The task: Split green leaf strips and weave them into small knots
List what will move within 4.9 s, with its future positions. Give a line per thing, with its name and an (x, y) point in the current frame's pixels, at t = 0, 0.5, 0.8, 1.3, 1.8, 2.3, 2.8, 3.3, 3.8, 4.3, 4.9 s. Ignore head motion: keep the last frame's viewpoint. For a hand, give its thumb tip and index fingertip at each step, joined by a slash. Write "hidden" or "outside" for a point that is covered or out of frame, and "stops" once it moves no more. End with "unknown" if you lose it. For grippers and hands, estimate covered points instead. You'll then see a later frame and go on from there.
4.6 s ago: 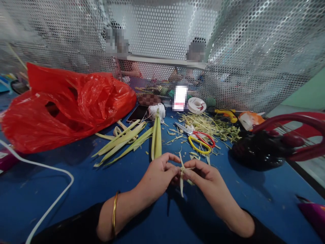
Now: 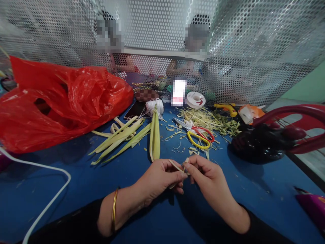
woven leaf strip knot: (183, 171) (186, 171) (185, 174) (180, 175) (185, 172) (180, 167) (180, 167) (182, 168) (183, 174) (181, 164) (181, 166)
left hand: (192, 175)/(186, 174) (189, 177)/(189, 174) (190, 181)/(189, 179) (191, 185)/(186, 187) (191, 176)/(188, 177) (186, 165)/(182, 166) (184, 164)/(181, 167) (185, 162)/(184, 171) (190, 175)/(186, 178) (185, 163)/(187, 167) (187, 167)/(187, 167)
right hand: (184, 164)/(185, 171) (188, 159)/(188, 165) (188, 160)/(185, 161) (179, 171)/(183, 174) (191, 160)/(190, 162) (186, 168)/(185, 175) (190, 171)/(189, 178) (184, 162)/(184, 166) (186, 162)/(188, 168) (183, 175)/(173, 174) (183, 182)/(173, 183)

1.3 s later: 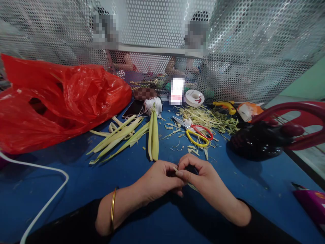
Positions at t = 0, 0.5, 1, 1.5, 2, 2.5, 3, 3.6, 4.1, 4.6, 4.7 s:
woven leaf strip knot: (179, 174) (184, 171) (178, 166) (178, 165) (181, 166) (182, 172) (179, 163) (179, 165) (178, 158) stops
left hand: (190, 183)/(184, 185) (189, 174)/(186, 176) (184, 163)/(181, 164) (182, 163)/(180, 165) (184, 161)/(183, 170) (189, 173)/(185, 177) (184, 161)/(185, 165) (186, 166)/(186, 165) (178, 162)/(182, 158) (183, 160)/(181, 164) (181, 158)/(180, 161)
right hand: (178, 170)/(181, 172) (189, 158)/(188, 160) (184, 167)/(184, 174) (189, 169)/(188, 177) (183, 160)/(183, 165) (185, 161)/(186, 166) (182, 174)/(172, 173) (182, 180)/(172, 181) (188, 162)/(184, 159) (199, 153)/(198, 149) (193, 156)/(193, 163)

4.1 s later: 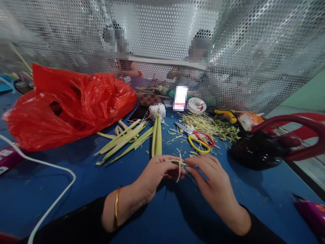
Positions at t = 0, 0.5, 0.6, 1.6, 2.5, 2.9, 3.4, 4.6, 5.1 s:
left hand: (181, 166)/(185, 163) (186, 165)/(184, 169) (184, 162)/(183, 165) (185, 165)/(182, 171) (180, 165)/(181, 169) (186, 167)/(183, 169) (191, 168)/(190, 170) (187, 165)/(186, 168) (189, 170)/(188, 168)
right hand: (191, 166)/(187, 163) (201, 158)/(200, 155) (196, 161)/(196, 168) (183, 174)/(186, 190) (184, 174)/(187, 191) (181, 176)/(188, 195) (188, 169)/(189, 164) (187, 166)/(185, 164) (187, 167)/(189, 170)

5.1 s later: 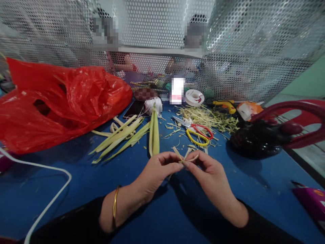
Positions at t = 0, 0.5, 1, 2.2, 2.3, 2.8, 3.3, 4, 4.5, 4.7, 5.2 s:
woven leaf strip knot: (182, 161) (181, 163) (176, 161) (178, 160) (177, 160) (181, 167) (182, 173) (179, 165) (182, 167) (184, 170) (186, 155)
left hand: (186, 164)/(186, 162) (186, 162)/(185, 163) (179, 156)/(176, 158) (180, 155)/(180, 157) (179, 154)/(179, 158) (187, 164)/(184, 172) (189, 177)/(182, 186) (181, 164)/(185, 175) (175, 158)/(185, 167) (173, 157)/(187, 169) (178, 158)/(180, 153)
right hand: (184, 161)/(187, 164) (182, 161)/(184, 165) (183, 167)/(185, 177) (182, 162)/(177, 163) (179, 166)/(175, 168) (192, 153)/(186, 155) (185, 166)/(186, 172) (187, 167)/(182, 169) (192, 162)/(189, 148) (188, 158)/(186, 156) (192, 152)/(193, 154)

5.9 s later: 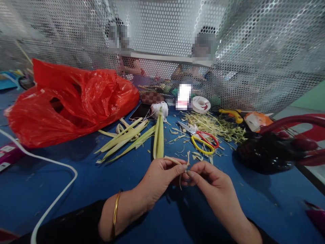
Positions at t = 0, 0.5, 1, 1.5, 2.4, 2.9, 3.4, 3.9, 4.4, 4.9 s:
woven leaf strip knot: (185, 167) (188, 186) (184, 172) (186, 172) stops
left hand: (191, 164)/(188, 164) (188, 192)/(189, 205) (189, 169)/(191, 172) (193, 170)/(192, 168) (191, 169)/(192, 167) (190, 171)/(193, 167) (189, 171)/(194, 169) (192, 175)/(194, 170) (189, 172)/(189, 164) (190, 172)/(189, 165)
right hand: (189, 170)/(190, 177) (189, 178)/(189, 184) (194, 176)/(191, 179) (192, 176)/(188, 179) (192, 176)/(185, 177) (188, 180)/(183, 181) (193, 171)/(193, 176) (189, 169)/(189, 178) stops

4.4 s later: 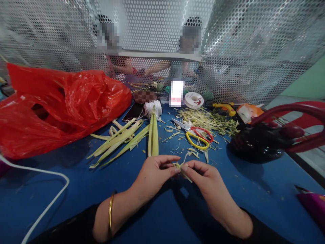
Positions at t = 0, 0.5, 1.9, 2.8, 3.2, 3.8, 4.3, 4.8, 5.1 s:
woven leaf strip knot: (179, 167) (180, 167) (181, 166) (177, 162) (179, 163) (181, 167) (181, 167) (183, 171) (184, 174)
left hand: (184, 169)/(184, 162) (184, 169)/(184, 163) (184, 170)/(185, 167) (180, 164)/(179, 160) (182, 167)/(180, 161) (186, 168)/(184, 165) (184, 169)/(178, 166) (183, 173)/(181, 172) (182, 174)/(183, 175)
right hand: (181, 165)/(182, 174) (182, 167)/(184, 173) (183, 167)/(185, 167) (188, 164)/(187, 161) (186, 163)/(186, 163) (185, 167)/(184, 169) (183, 167)/(189, 157) (181, 170)/(185, 156) (183, 173)/(183, 157)

